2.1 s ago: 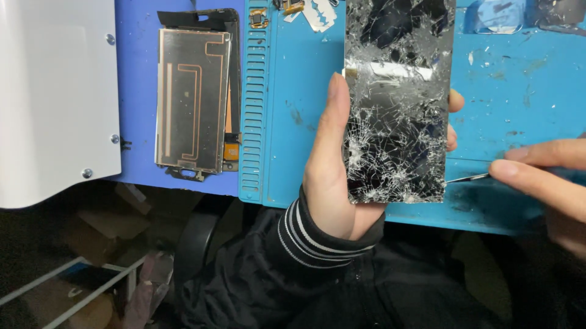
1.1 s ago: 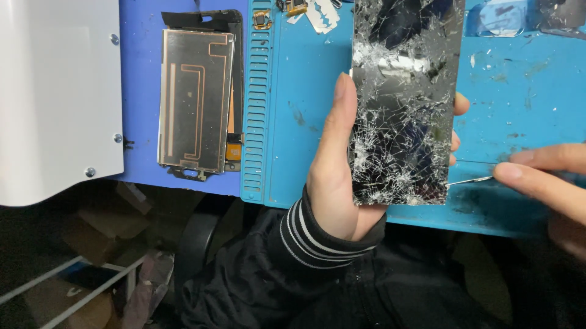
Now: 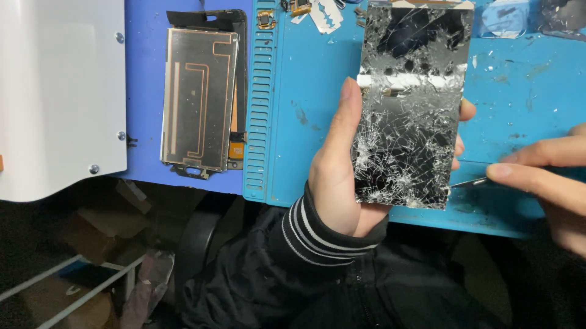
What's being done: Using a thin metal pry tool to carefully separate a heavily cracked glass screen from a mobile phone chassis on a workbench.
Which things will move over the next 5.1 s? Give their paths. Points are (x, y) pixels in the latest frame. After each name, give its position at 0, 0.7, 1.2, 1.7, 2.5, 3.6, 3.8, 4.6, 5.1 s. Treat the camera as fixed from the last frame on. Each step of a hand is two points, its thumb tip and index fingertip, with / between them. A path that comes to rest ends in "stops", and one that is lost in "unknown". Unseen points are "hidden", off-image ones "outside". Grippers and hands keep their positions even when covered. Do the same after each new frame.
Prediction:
shattered phone screen: (409, 107) (404, 101) (389, 99) (392, 99) (393, 99) (400, 102) (400, 101) (390, 97) (336, 94)
metal scalpel pry tool: (487, 180) (484, 172) (475, 162) (477, 167) (483, 166) (479, 175) (481, 174) (503, 141) (506, 135)
left hand: (348, 80)/(438, 76) (340, 86)/(430, 74) (325, 95)/(412, 70) (329, 86)/(413, 66) (335, 83)/(417, 60) (338, 84)/(422, 70) (338, 83)/(424, 71) (323, 85)/(406, 56) (295, 116)/(337, 48)
right hand: (534, 186)/(496, 172) (534, 179)/(497, 163) (528, 182)/(484, 161) (520, 173)/(489, 160) (524, 170)/(498, 157) (520, 177)/(492, 162) (526, 184)/(492, 163) (529, 172)/(513, 134) (544, 175)/(520, 131)

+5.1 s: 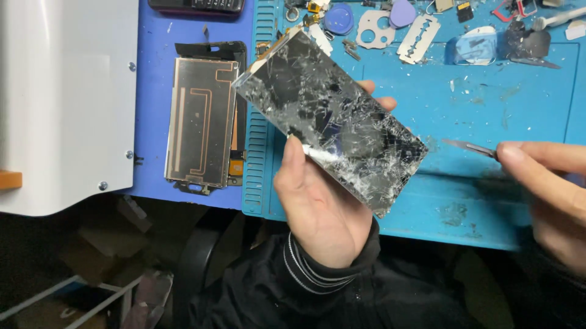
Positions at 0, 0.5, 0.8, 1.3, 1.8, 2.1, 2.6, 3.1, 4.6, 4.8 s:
shattered phone screen: (332, 122) (319, 129) (328, 127) (329, 126) (323, 145) (327, 143) (325, 161) (333, 168) (350, 150) (343, 147)
metal scalpel pry tool: (494, 154) (479, 184) (486, 192) (478, 189) (479, 180) (471, 195) (460, 190) (465, 184) (471, 179) (484, 180)
left hand: (296, 142)/(332, 81) (359, 118)/(313, 60) (372, 119)/(318, 53) (381, 118)/(325, 50) (381, 133)/(330, 83) (384, 133)/(331, 82) (392, 147)/(338, 96) (401, 153)/(347, 102) (410, 157)/(370, 98) (392, 147)/(345, 91)
right hand: (534, 192)/(506, 151) (498, 237)/(493, 190) (507, 223)/(499, 206) (494, 238)/(478, 208) (495, 202)/(483, 211) (482, 228)/(483, 205) (479, 230)/(475, 197) (467, 241)/(462, 205) (474, 207)/(487, 185) (488, 230)/(482, 208)

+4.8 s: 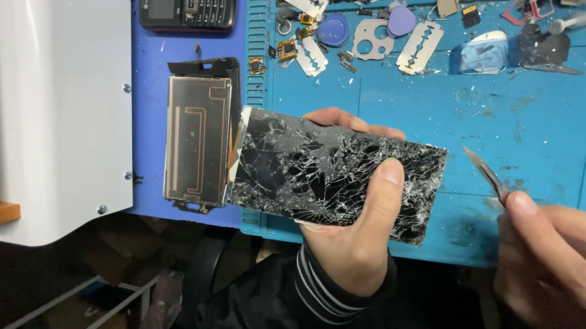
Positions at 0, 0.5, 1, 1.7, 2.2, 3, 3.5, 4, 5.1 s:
shattered phone screen: (336, 175) (338, 179) (337, 217) (338, 187) (338, 198) (338, 181) (336, 192) (339, 181) (346, 170)
metal scalpel pry tool: (503, 194) (496, 203) (486, 203) (507, 199) (489, 202) (497, 202) (485, 198) (487, 201) (508, 180)
left hand: (389, 176)/(338, 116) (397, 183)/(344, 120) (408, 193)/(358, 154) (398, 182)/(353, 130) (404, 188)/(353, 141) (395, 175)/(348, 120) (400, 184)/(352, 133) (397, 177)/(350, 121) (409, 173)/(362, 113)
right hand: (507, 248)/(500, 224) (500, 238)/(516, 214) (496, 247)/(502, 208) (510, 243)/(525, 204) (501, 231)/(503, 213) (508, 233)/(512, 215) (502, 230)/(503, 209) (503, 230)/(503, 210) (517, 190)/(503, 160)

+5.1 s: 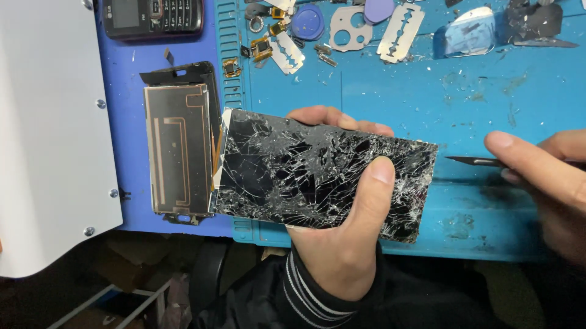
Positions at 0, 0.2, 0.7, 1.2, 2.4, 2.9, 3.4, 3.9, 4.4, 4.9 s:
metal scalpel pry tool: (499, 164) (485, 163) (479, 162) (483, 173) (489, 168) (486, 175) (464, 193) (492, 168) (480, 181) (478, 181)
left hand: (386, 173)/(332, 113) (386, 171)/(334, 114) (386, 175)/(335, 114) (380, 177)/(329, 118) (381, 181)/(334, 118) (382, 183)/(339, 117) (376, 179)/(333, 115) stops
right hand: (509, 172)/(491, 143) (495, 175)/(479, 148) (526, 190)/(481, 154) (504, 185)/(483, 158) (505, 185)/(490, 156) (498, 188)/(484, 164) (499, 201)/(474, 174) (504, 182)/(496, 152) (493, 192)/(482, 167) (492, 195)/(473, 170)

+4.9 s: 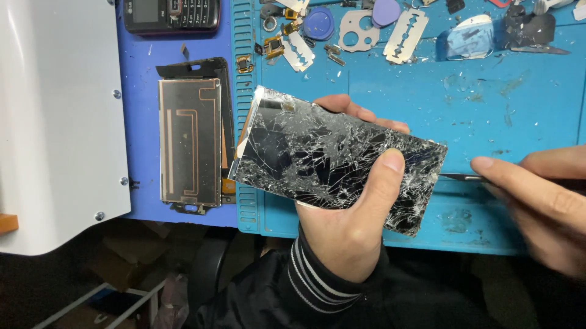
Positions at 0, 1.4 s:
right hand: (496, 193)/(478, 168) (515, 197)/(484, 166)

